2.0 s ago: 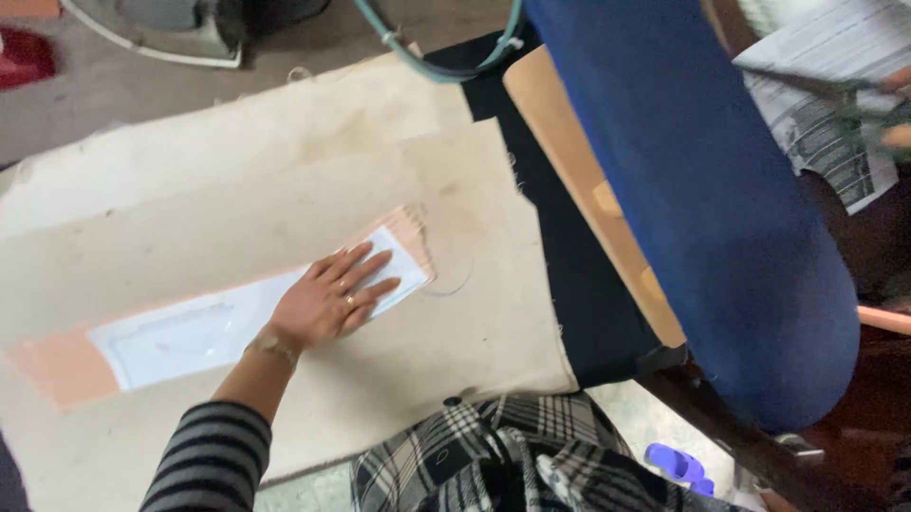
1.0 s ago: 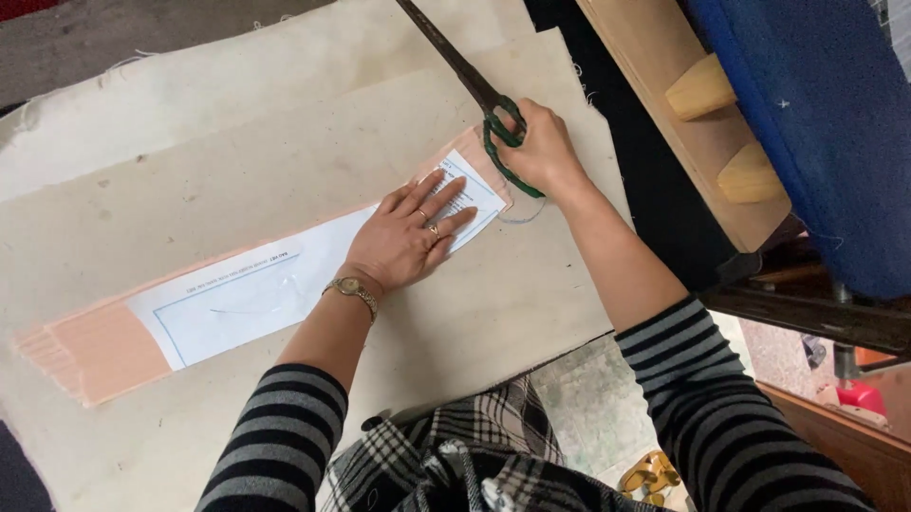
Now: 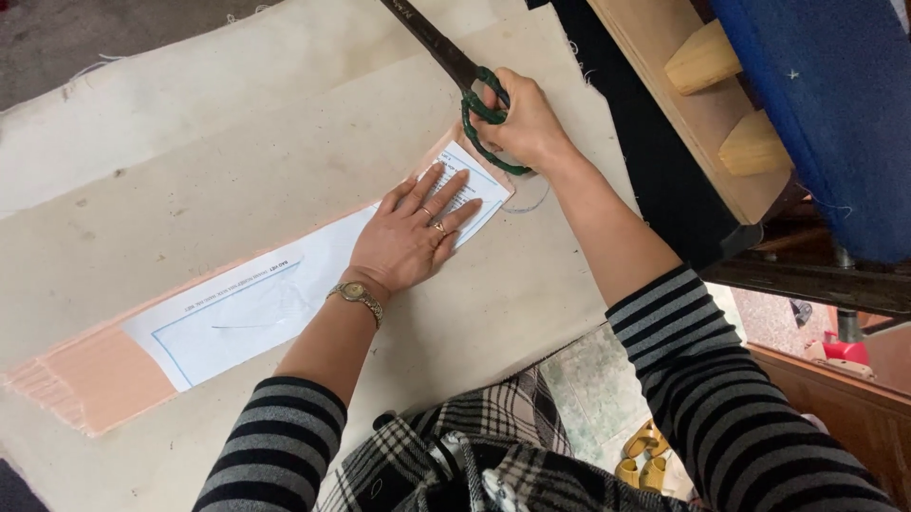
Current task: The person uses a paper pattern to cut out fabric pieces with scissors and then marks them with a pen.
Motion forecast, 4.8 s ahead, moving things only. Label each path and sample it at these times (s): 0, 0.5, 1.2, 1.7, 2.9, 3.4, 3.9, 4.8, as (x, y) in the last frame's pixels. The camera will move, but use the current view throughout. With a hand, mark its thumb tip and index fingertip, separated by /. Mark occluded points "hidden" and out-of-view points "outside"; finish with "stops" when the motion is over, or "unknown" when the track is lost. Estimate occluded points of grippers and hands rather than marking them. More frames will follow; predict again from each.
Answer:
large green-handled scissors: (461, 71) (462, 75) (447, 79) (445, 78) (564, 120) stops
right hand: (468, 120)/(492, 110) (470, 123)/(490, 114) (461, 123)/(484, 110) (456, 118)/(479, 106) (570, 159)/(585, 116) (467, 153)/(457, 144) (471, 152)/(462, 149) (478, 159)/(465, 155)

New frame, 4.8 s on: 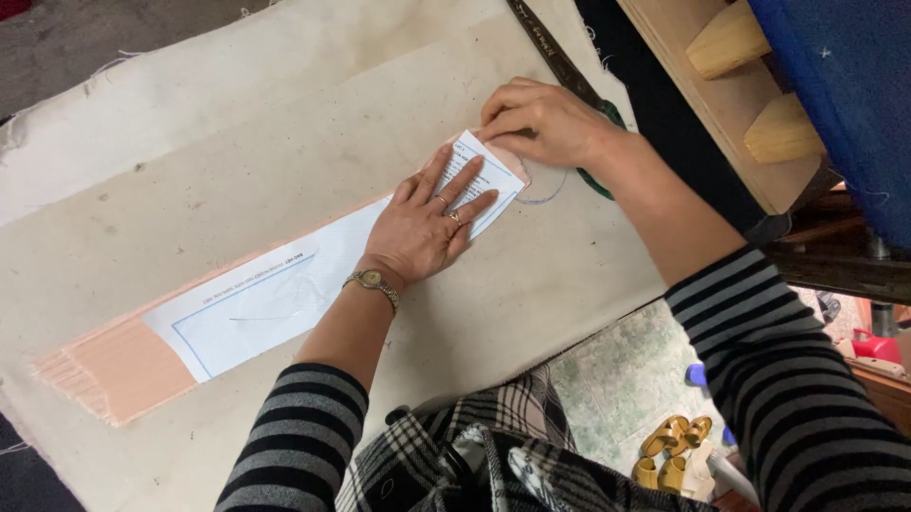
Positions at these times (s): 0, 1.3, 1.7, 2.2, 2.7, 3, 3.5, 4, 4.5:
right hand: (491, 142)/(478, 138) (499, 148)/(484, 137) (493, 143)/(486, 144) (508, 140)/(515, 132) (506, 152)/(505, 147) (506, 156)/(503, 149) (516, 159)/(512, 151) (505, 153)/(507, 149) (523, 131)/(526, 131)

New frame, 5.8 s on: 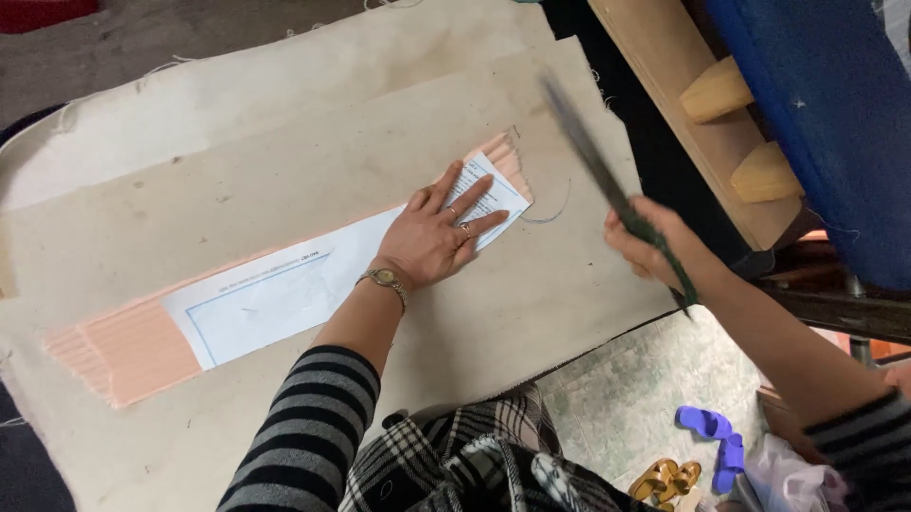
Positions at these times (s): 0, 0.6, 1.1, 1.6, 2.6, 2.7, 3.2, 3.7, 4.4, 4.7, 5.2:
large green-handled scissors: (618, 199) (638, 282) (619, 270) (614, 266) (614, 259) (617, 258) (610, 258) (603, 240) (603, 241) (598, 227) (587, 217)
right hand: (610, 238)/(612, 222) (628, 282)/(627, 294) (617, 282)/(610, 304) (599, 278)/(606, 303) (592, 269)/(595, 300) (591, 265)/(594, 299) (598, 275)/(598, 306) (576, 254)/(575, 281) (574, 258)/(577, 287) (561, 246)/(567, 271) (552, 238)/(567, 271)

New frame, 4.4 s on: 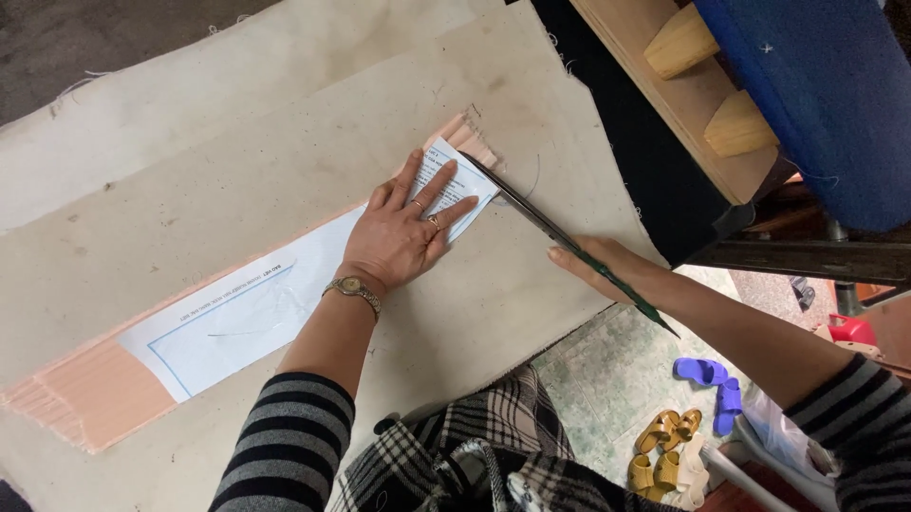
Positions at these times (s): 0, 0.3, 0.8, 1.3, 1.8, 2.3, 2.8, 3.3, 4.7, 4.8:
large green-handled scissors: (561, 236) (549, 228) (539, 221) (542, 225) (536, 219) (531, 217) (576, 116) (560, 87) stops
right hand: (547, 241)/(555, 268) (530, 232)/(542, 255) (520, 225)/(543, 254) (524, 226)/(548, 259) (513, 218)/(531, 247) (520, 223)/(540, 256) (556, 144)/(591, 128) (532, 115)/(530, 65) (515, 180)/(500, 173) (498, 164)/(484, 156)

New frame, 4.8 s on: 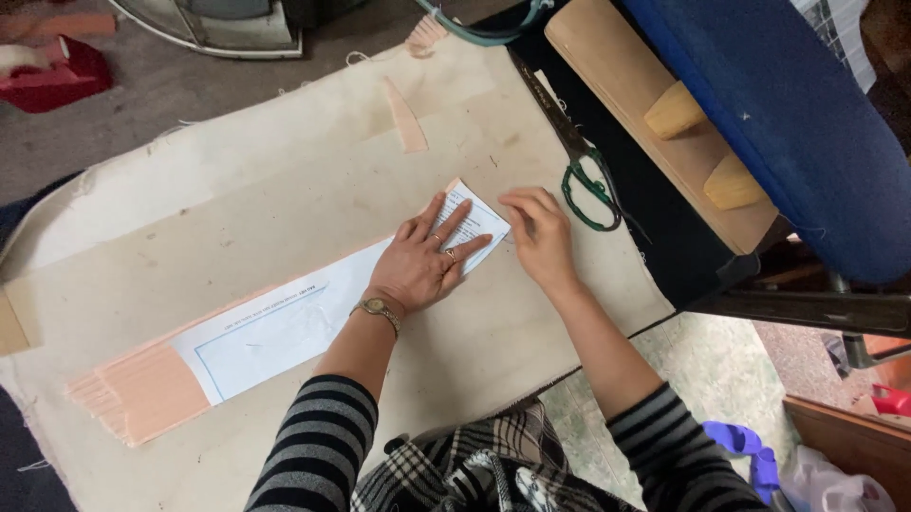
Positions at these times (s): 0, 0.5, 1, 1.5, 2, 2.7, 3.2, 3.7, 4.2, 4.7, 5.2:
bunch of peach fabric scraps: (424, 37) (420, 32) (403, 108) (106, 196) stops
left hand: (459, 264)/(486, 239) (458, 262)/(485, 237) (458, 265)/(483, 239) (443, 262)/(441, 250) (457, 263)/(483, 240) (463, 266)/(485, 242) (461, 267)/(480, 245) (461, 266)/(480, 242) (457, 269)/(469, 241) (411, 292)/(424, 271) (257, 366)/(238, 341)
right hand: (511, 205)/(499, 198) (409, 61)/(399, 58) (396, 115)/(390, 114) (125, 191)/(81, 155) (438, 144)/(437, 139) (501, 221)/(480, 209) (469, 220)/(452, 205) (466, 219)/(447, 208) (466, 222)/(449, 212) (470, 227)/(452, 217) (472, 227)/(456, 217)

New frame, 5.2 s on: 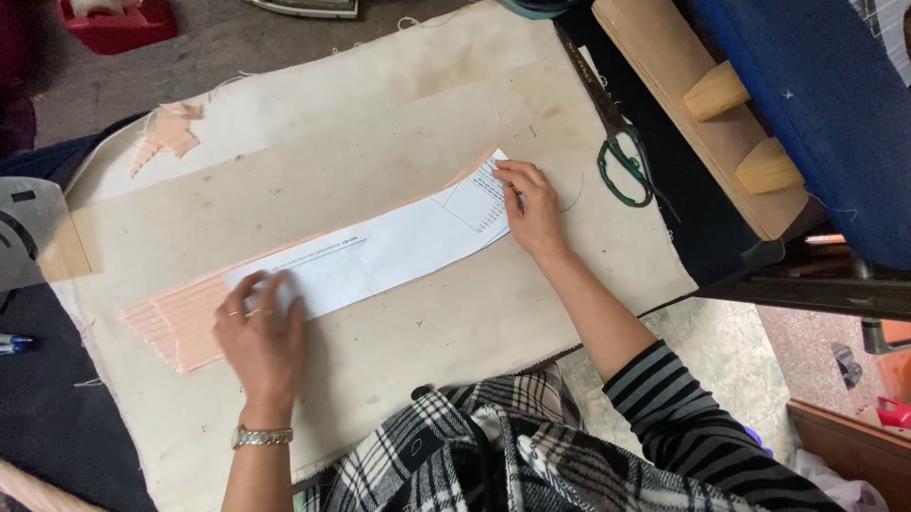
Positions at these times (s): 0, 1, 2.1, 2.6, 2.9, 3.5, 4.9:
large green-handled scissors: (611, 117) (611, 117) (611, 117) (611, 117) (611, 117) (611, 117) (539, 111)
left hand: (296, 303)/(281, 276) (219, 324)/(196, 308) (290, 316)/(291, 290) (287, 314)/(284, 287) (286, 299)/(281, 275) (300, 302)/(285, 271) (310, 300)/(287, 266)
right hand: (508, 185)/(493, 174) (516, 184)/(491, 174) (509, 186)/(486, 176) (508, 185)/(485, 177) (506, 185)/(484, 176) (521, 178)/(506, 168) (511, 152)/(515, 111)

